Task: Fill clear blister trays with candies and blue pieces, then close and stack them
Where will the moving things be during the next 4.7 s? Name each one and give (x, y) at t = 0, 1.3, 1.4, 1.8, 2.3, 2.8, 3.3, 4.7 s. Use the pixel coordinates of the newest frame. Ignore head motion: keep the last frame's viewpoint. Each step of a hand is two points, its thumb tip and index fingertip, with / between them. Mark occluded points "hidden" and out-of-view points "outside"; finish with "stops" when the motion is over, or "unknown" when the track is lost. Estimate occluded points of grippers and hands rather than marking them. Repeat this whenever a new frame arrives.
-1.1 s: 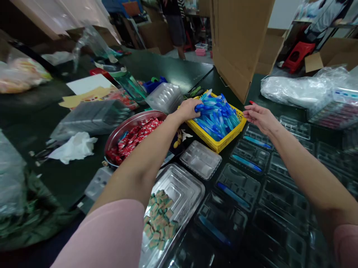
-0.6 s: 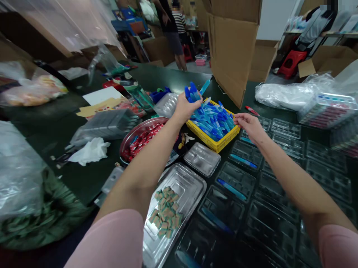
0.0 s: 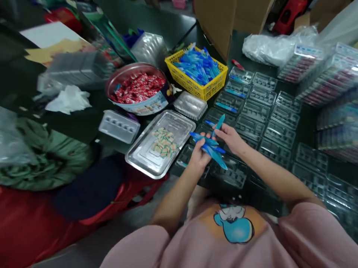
bunch of blue pens: (209, 148) (212, 187) (216, 185) (218, 175) (224, 164) (227, 156) (219, 151) (234, 139)
blue pen: (219, 125) hidden hidden (233, 178) stops
left hand: (207, 137)/(203, 135) (222, 189)/(220, 185) (226, 186)/(224, 181) (226, 171)/(222, 166) (233, 160)/(228, 157) (233, 148)/(231, 147) (225, 148)/(224, 143) (241, 134)/(239, 128)
right hand: (214, 129)/(214, 128) (225, 188)/(224, 182) (223, 191)/(223, 184) (245, 156)/(241, 153) (233, 164)/(234, 162) (255, 134)/(252, 130) (257, 134)/(254, 131) (252, 128)/(250, 124)

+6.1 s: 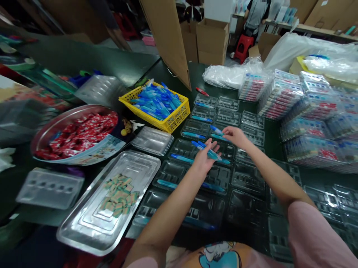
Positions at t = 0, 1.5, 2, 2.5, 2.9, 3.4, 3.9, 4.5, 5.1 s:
bunch of blue pens: (207, 150) (211, 129) hidden hidden hidden hidden hidden hidden hidden
blue pen: (217, 131) (227, 122) stops
blue pen: hidden hidden (209, 129) (204, 123) (252, 113) (250, 123) stops
left hand: (212, 143)/(211, 140) (216, 125)/(214, 122) (213, 126)/(212, 122) (211, 120)/(210, 118) (227, 131)/(226, 126) (222, 135)/(221, 130) (159, 105)/(164, 95) (152, 98)/(151, 86) (150, 102)/(159, 96)
right hand: (223, 137)/(222, 134) (228, 112)/(225, 109) (227, 108)/(225, 106) (213, 129)/(210, 127) (257, 118)/(255, 115) (257, 125)/(254, 124) (258, 128)/(256, 127) (252, 144)/(249, 140) (245, 150)/(245, 146)

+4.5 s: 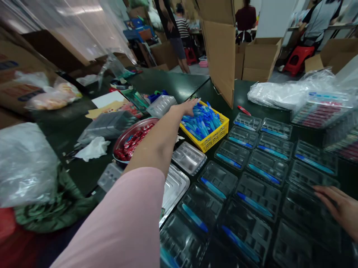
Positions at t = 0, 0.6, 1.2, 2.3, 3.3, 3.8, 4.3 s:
bunch of blue pens: hidden hidden (197, 111) (211, 179) outside outside (267, 262)
blue pen: hidden hidden hidden hidden outside (341, 191) (306, 180)
left hand: (197, 113)/(199, 102) (195, 117)/(204, 112) (197, 114)/(198, 111) (223, 182)/(223, 177) outside outside outside/(278, 260)
right hand: (317, 197)/(311, 189) (302, 202)/(300, 193) (301, 204)/(297, 196) (240, 196)/(236, 177) outside (343, 197)/(340, 189) (314, 186)/(310, 182)

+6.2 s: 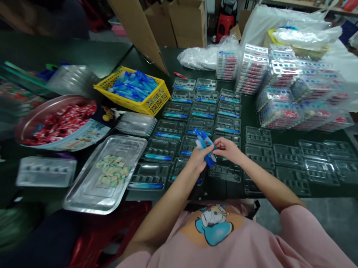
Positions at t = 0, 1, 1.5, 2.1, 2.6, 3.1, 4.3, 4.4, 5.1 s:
bunch of blue pens: (205, 147) (198, 169) (200, 170) (221, 191) (234, 192) (248, 175) hidden hidden hidden
blue pen: hidden hidden (227, 162) (225, 169) (223, 175) stops
blue pen: hidden hidden hidden (220, 172) (273, 178) (257, 189) stops
blue pen: hidden hidden hidden hidden hidden hidden (264, 133) (263, 136) (258, 142)
left hand: (215, 146)/(210, 143) (208, 167)/(203, 160) (211, 167)/(207, 159) (230, 188)/(228, 182) (240, 185)/(240, 179) (256, 175)/(251, 169) (259, 138)/(264, 134) (258, 138)/(263, 135) (241, 130)/(245, 123)
right hand: (213, 152)/(214, 146) (227, 154)/(226, 152) (234, 169)/(231, 165) (228, 182)/(224, 178) (280, 185)/(272, 176) (264, 192)/(260, 186) (291, 192)/(286, 189) (290, 192)/(286, 188) (286, 193)/(282, 188)

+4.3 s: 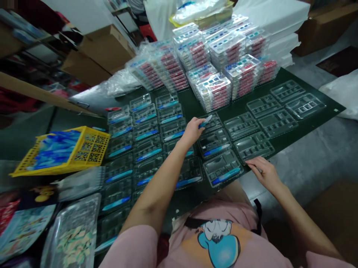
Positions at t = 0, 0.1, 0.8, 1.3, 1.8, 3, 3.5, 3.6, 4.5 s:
bunch of blue pens: hidden hidden hidden hidden hidden (12, 156) (132, 156) (150, 157) (227, 150)
blue pen: (205, 121) (208, 124) (209, 130) stops
left hand: (203, 129)/(207, 123) (204, 129)/(208, 123) (176, 134)/(177, 125) (44, 171)/(46, 156) (60, 168)/(67, 152) (20, 169)/(11, 163) (139, 161)/(139, 155) (156, 163)/(157, 155) (233, 148)/(232, 143)
right hand: (250, 166)/(245, 164) (250, 165)/(245, 164) (245, 169)/(242, 166) (212, 176)/(211, 171) (203, 185)/(206, 176) (186, 189)/(187, 184) (150, 167)/(153, 153) (156, 160)/(160, 146) (264, 151)/(259, 150)

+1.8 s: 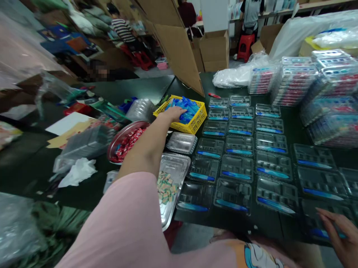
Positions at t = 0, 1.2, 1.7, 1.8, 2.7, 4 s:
bunch of blue pens: hidden (172, 100) (264, 149) (281, 160) outside outside
left hand: (180, 120)/(186, 111) (171, 111)/(169, 104) (271, 158)/(269, 152) (288, 170)/(286, 162) outside outside
right hand: (322, 223)/(317, 212) (298, 212)/(294, 205) (291, 172)/(289, 159) (297, 169)/(295, 156) outside outside

